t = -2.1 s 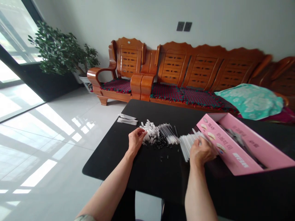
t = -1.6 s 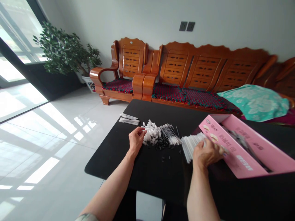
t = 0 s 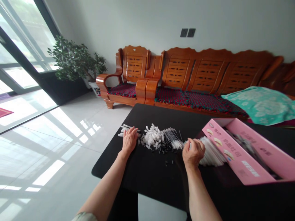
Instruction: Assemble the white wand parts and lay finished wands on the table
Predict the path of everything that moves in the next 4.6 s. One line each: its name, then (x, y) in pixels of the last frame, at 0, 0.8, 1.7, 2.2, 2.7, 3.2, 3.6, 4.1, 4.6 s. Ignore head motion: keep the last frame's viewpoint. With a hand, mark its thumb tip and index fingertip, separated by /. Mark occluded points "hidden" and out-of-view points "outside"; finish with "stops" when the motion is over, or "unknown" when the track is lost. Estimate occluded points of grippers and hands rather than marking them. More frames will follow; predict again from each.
white wand tube: hidden (139, 135) (162, 135) (155, 132) stops
left hand: (137, 134)/(139, 130) (141, 134)/(143, 134) (164, 137)/(165, 136) (153, 128)/(155, 130) (152, 128)/(153, 131) stops
right hand: (189, 142)/(187, 139) (182, 141)/(181, 139) (170, 137)/(167, 143) (166, 139)/(164, 139) (165, 140)/(163, 144) (164, 141)/(162, 145) (161, 142)/(162, 145) stops

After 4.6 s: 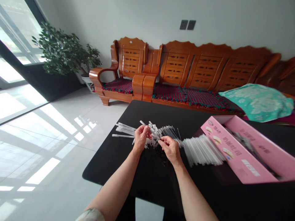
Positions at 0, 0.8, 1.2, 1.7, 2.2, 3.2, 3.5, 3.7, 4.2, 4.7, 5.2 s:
white wand tube: (151, 131) (151, 130) (151, 131) (148, 130) (147, 128) (146, 127) (145, 127) (145, 127) (146, 128) (148, 127) (152, 129)
left hand: (149, 126)/(149, 130) (149, 126)/(149, 130) (148, 126)/(149, 131) (147, 125)/(147, 129) (145, 125)/(146, 129) (145, 125)/(146, 125) (144, 125)/(145, 125) (144, 125)/(145, 125) (146, 126)/(147, 126) (148, 126)/(148, 126) (151, 129)/(154, 126)
right hand: (160, 140)/(160, 141) (160, 141)/(159, 142) (160, 140)/(160, 143) (160, 141)/(161, 143) (160, 141)/(160, 141) (165, 144)/(166, 146) (149, 174)/(149, 173) (154, 169)/(152, 173) (170, 149)/(169, 150) (169, 144)/(169, 146) (163, 142)/(161, 146)

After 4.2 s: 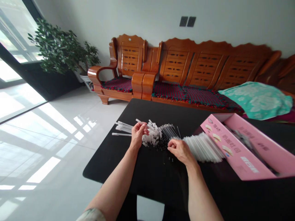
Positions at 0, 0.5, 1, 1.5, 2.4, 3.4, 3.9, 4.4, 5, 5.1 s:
white wand tube: (146, 126) (148, 126) (152, 127) (156, 136) (157, 136) (160, 138) (199, 135) (211, 140) hidden hidden
left hand: (146, 124)/(147, 124) (148, 125)/(148, 125) (151, 127)/(154, 125) (155, 131)/(155, 132) (154, 128)/(156, 133) (146, 123)/(149, 129) (153, 130)/(151, 127) (154, 132)/(155, 133) (130, 134)/(132, 134) (130, 136)/(132, 134)
right hand: (170, 147)/(169, 148) (169, 142)/(169, 144) (163, 139)/(161, 144) (163, 140)/(159, 146) (161, 139)/(158, 145) (160, 141)/(158, 143) (199, 137)/(198, 135) (207, 140)/(207, 136) (182, 136)/(180, 134) (181, 136)/(180, 134)

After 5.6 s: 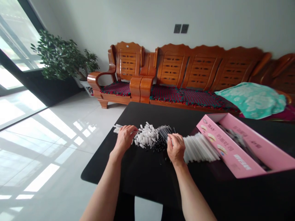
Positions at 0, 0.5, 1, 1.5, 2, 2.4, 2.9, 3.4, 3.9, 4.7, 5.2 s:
white wand tube: (131, 131) (157, 134) (147, 130) (148, 132) (148, 132) (148, 131) (148, 131) (148, 131) (146, 131) (146, 130) (137, 128)
left hand: (137, 132)/(138, 133) (156, 133)/(156, 131) (146, 126)/(148, 129) (147, 127)/(149, 131) (147, 127)/(149, 131) (147, 127)/(149, 131) (147, 127)/(149, 131) (147, 127)/(149, 131) (145, 126)/(146, 129) (145, 126)/(146, 129) (137, 124)/(140, 126)
right hand: (170, 138)/(167, 135) (166, 139)/(162, 137) (161, 140)/(159, 136) (160, 141)/(158, 141) (160, 141)/(159, 140) (160, 141)/(159, 140) (160, 141)/(158, 140) (160, 141)/(159, 140) (161, 141)/(160, 141) (163, 140)/(159, 140) (177, 138)/(175, 141)

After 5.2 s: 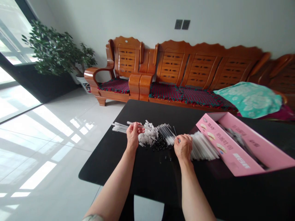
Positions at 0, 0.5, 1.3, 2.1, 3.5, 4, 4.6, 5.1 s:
white wand tube: (137, 126) (151, 131) (154, 136) (154, 135) (206, 141) hidden hidden hidden
left hand: (137, 122)/(139, 125) (156, 132)/(159, 133) (152, 130)/(154, 131) (151, 128)/(152, 129) (153, 132)/(153, 131) (124, 124)/(125, 123) (124, 128)/(124, 125) (123, 131)/(121, 126)
right hand: (177, 137)/(175, 140) (162, 138)/(160, 134) (159, 139)/(155, 144) (157, 139)/(154, 141) (208, 142)/(208, 140) (176, 135)/(175, 132) (176, 136)/(174, 134) (175, 136)/(173, 135)

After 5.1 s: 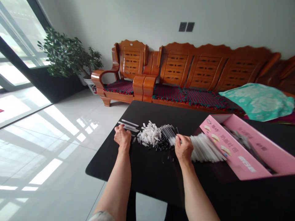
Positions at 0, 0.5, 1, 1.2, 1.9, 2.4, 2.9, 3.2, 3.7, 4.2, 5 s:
white wand tube: (124, 128) (125, 128) (152, 130) (155, 128) (151, 129) (150, 129) (151, 129) (151, 128) (150, 129) (150, 129) (146, 126)
left hand: (127, 131)/(125, 126) (127, 128)/(126, 122) (151, 129)/(147, 121) (151, 126)/(150, 126) (153, 127)/(153, 131) (153, 127)/(153, 131) (153, 127)/(153, 131) (153, 127)/(153, 131) (153, 127)/(153, 131) (153, 127)/(153, 132) (148, 125)/(149, 128)
right hand: (178, 137)/(176, 135) (177, 137)/(174, 135) (160, 140)/(158, 142) (162, 139)/(161, 139) (160, 140)/(159, 140) (160, 140)/(159, 140) (160, 140)/(160, 139) (160, 140)/(159, 140) (160, 140)/(159, 139) (161, 140)/(159, 140) (162, 139)/(160, 139)

